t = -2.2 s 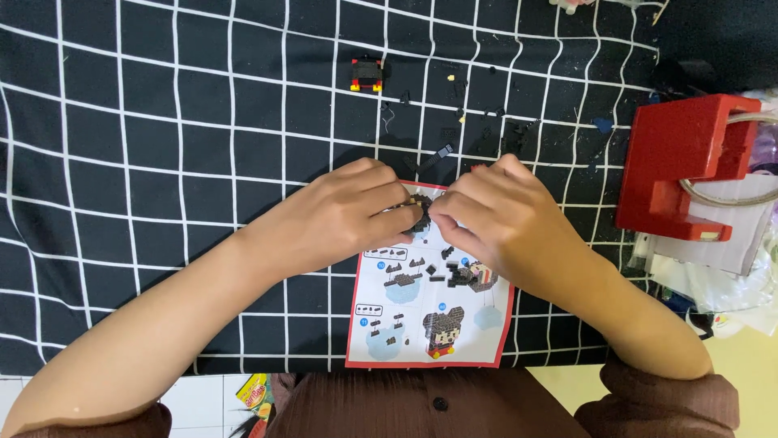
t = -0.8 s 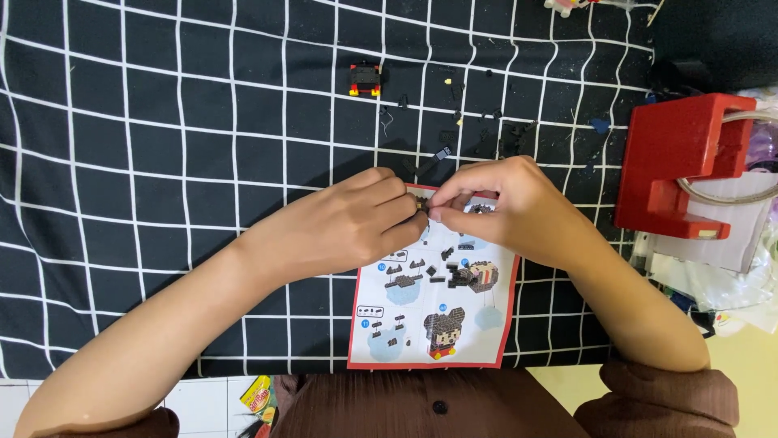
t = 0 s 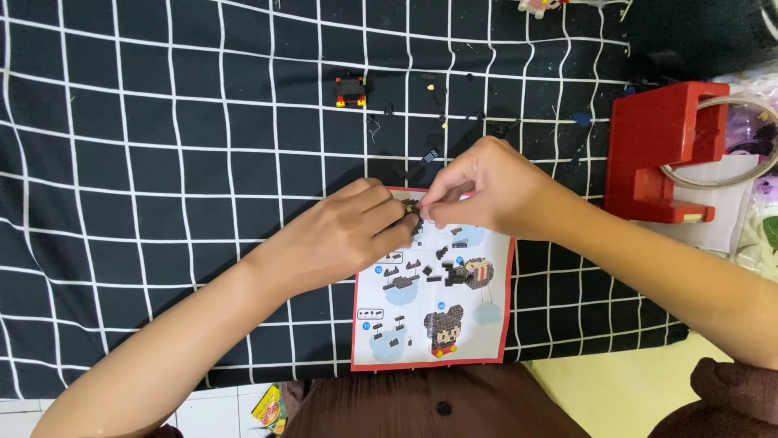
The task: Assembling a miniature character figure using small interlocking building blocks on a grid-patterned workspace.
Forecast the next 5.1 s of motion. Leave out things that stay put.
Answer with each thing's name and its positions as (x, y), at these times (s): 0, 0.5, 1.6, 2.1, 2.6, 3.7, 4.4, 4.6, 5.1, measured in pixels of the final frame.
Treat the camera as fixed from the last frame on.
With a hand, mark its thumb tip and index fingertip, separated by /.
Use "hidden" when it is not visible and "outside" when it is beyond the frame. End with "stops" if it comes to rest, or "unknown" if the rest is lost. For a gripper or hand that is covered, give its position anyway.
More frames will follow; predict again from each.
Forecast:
black and cream brick figure head: (411, 214) (402, 222) (404, 219) (408, 213) (412, 207) (427, 210) stops
left hand: (399, 234)/(412, 231) (405, 242)/(412, 210) (404, 243)/(419, 200) (399, 233)/(425, 187) (394, 217)/(423, 178) (419, 225)/(424, 196) stops
right hand: (431, 215)/(419, 213) (441, 217)/(418, 214) (427, 222)/(418, 214) (428, 225)/(421, 206) (437, 232)/(433, 217) (519, 230)/(500, 223) (486, 222)/(469, 206) (476, 224)/(462, 208) (467, 249)/(452, 239)

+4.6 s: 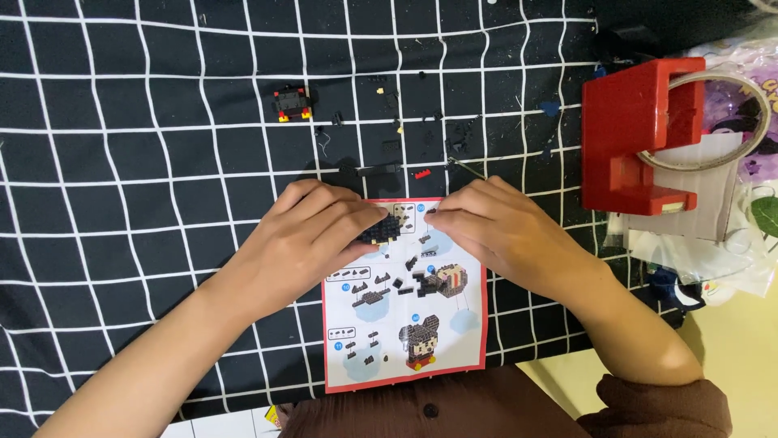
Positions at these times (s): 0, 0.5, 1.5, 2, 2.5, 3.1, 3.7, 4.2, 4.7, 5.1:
small black brick: (411, 262) (411, 262) (424, 247) hidden hidden hidden (425, 246) stops
right hand: (446, 232)/(429, 216) (437, 261)/(420, 251) (437, 242)/(431, 236) (410, 242)/(409, 236) (410, 237)/(407, 229) (411, 234)/(406, 231) (417, 234)/(407, 221) (416, 231)/(407, 229) (411, 234)/(403, 234) (413, 235)/(400, 231)

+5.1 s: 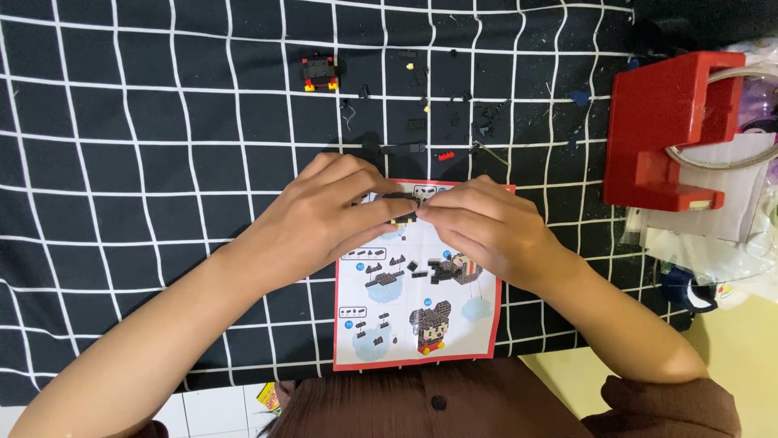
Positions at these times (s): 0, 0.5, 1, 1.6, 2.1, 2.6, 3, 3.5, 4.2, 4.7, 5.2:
black and cream brick figure head: (400, 211) (399, 208) (400, 205) (397, 205) (402, 214) (405, 226) (402, 225) stops
left hand: (399, 230)/(413, 204) (396, 230)/(406, 193) (390, 231)/(402, 192) (396, 225)/(406, 191) (399, 240)/(409, 203) (386, 223)/(422, 212) (396, 240)/(411, 223) (398, 241)/(398, 211) (403, 241)/(402, 213) (401, 243)/(403, 208) (402, 242)/(406, 208)
right hand: (434, 218)/(421, 213) (432, 218)/(420, 213) (477, 185)/(471, 178) (491, 162)/(479, 150) (516, 160)/(504, 159) (485, 176)/(472, 175) (460, 225)/(447, 229) (451, 240)/(438, 244) (437, 227)/(423, 228) (431, 227)/(420, 232) (428, 229)/(422, 235)

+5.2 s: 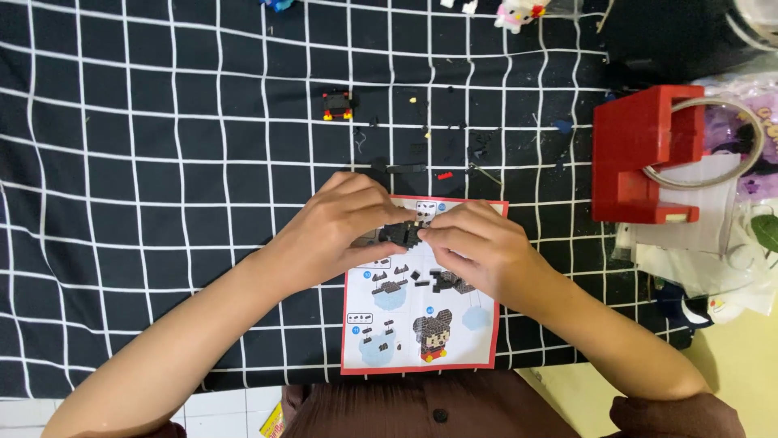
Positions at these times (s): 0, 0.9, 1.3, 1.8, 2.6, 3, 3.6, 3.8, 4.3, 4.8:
black and cream brick figure head: (401, 234) (411, 222) (417, 220) (414, 209) stops
left hand: (404, 250)/(408, 218) (399, 232)/(420, 200) (416, 243)/(426, 202) (426, 246)/(421, 187) (369, 238)/(319, 261) (376, 210)/(329, 221) (413, 244)/(411, 191) (419, 239)/(416, 194) (420, 222)/(422, 196) (422, 220)/(420, 199)
right hand: (428, 238)/(422, 242) (429, 248)/(421, 212) (460, 211)/(439, 192) (464, 199)/(441, 187) (509, 173)/(510, 200) (502, 171)/(522, 212) (474, 174)/(474, 192) (469, 179)/(467, 195) (454, 200)/(448, 203) (462, 194)/(455, 200)

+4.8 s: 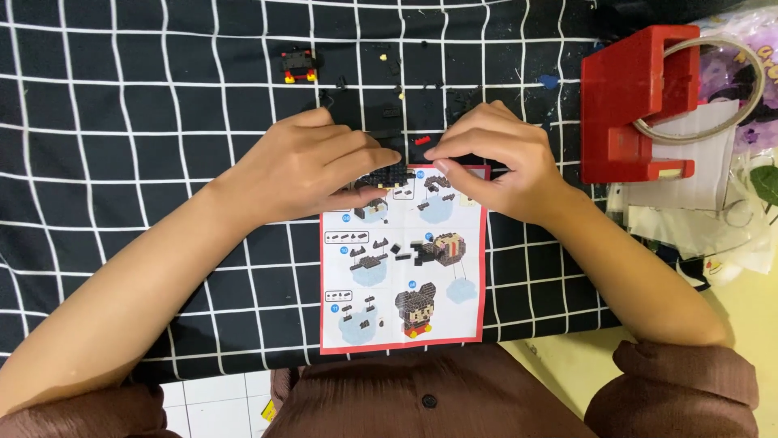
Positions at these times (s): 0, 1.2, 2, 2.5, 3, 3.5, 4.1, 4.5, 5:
left hand: (395, 186)/(391, 162) (395, 192)/(387, 173) (408, 203)/(396, 167) (405, 197)/(399, 172) (402, 194)/(399, 169) (403, 200)/(396, 172) (403, 198)/(400, 167) (399, 195)/(400, 166) (397, 192)/(402, 174)
right hand: (437, 155)/(430, 162) (419, 178)/(412, 182) (416, 182)/(412, 191) (412, 188)/(409, 194) (425, 178)/(420, 180) (415, 184)/(408, 193) (411, 185)/(407, 196) (410, 184)/(405, 195) (405, 185)/(405, 196)

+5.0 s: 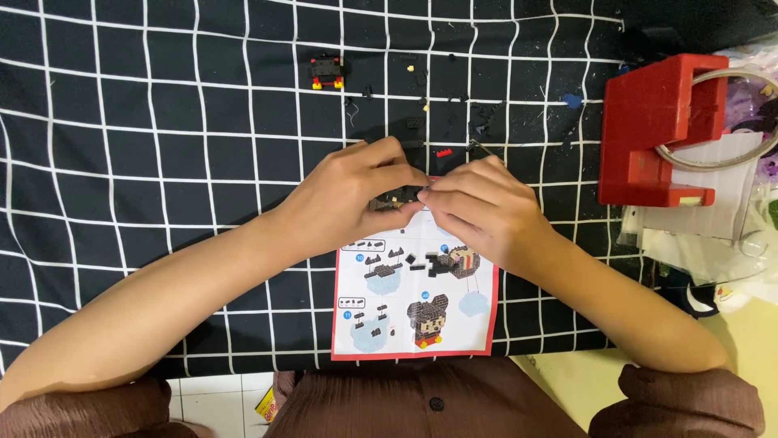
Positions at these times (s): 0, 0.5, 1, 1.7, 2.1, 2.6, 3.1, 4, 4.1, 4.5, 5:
black and cream brick figure head: (400, 196) (401, 196) (399, 195) (401, 192) (405, 199) (403, 210) (336, 88) (323, 74) (333, 83) (369, 129) (373, 132)
left hand: (418, 203)/(424, 186) (422, 202)/(423, 187) (417, 198)/(418, 186) (415, 207)/(422, 177) (413, 215)/(422, 187) (419, 221)/(425, 194) (348, 97)/(331, 59) (344, 86)/(327, 39) (356, 94)/(340, 45) (389, 146)/(388, 102) (391, 146)/(395, 111)
right hand: (427, 198)/(426, 209) (432, 196)/(429, 209) (446, 199)/(442, 210) (455, 193)/(449, 191) (466, 206)/(460, 201) (521, 137)/(508, 131) (545, 129)/(536, 122) (458, 212)/(451, 207) (456, 219)/(450, 211) (458, 215)/(452, 208) (489, 197)/(480, 192)

